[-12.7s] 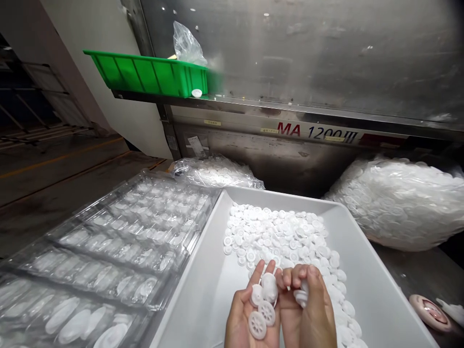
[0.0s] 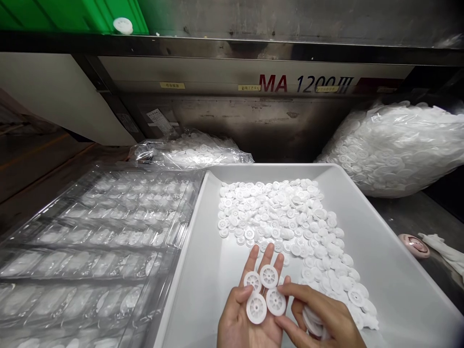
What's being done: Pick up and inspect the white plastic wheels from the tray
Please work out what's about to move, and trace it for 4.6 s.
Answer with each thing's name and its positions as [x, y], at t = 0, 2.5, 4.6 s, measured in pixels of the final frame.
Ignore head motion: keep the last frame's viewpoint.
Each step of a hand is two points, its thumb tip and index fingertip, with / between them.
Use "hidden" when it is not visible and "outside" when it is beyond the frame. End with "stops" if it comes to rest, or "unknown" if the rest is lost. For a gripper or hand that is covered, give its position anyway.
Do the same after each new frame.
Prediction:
handful of white plastic wheels: [264, 293] outside [272, 283]
right hand: [279, 318]/[281, 294] [318, 310]/[281, 329] [293, 284]/[290, 271]

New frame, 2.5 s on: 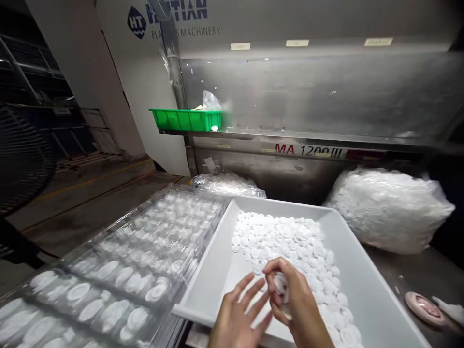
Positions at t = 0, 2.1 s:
handful of white plastic wheels: [281, 290] [268, 280]
right hand: [282, 259]/[264, 275] [280, 272]/[279, 264]

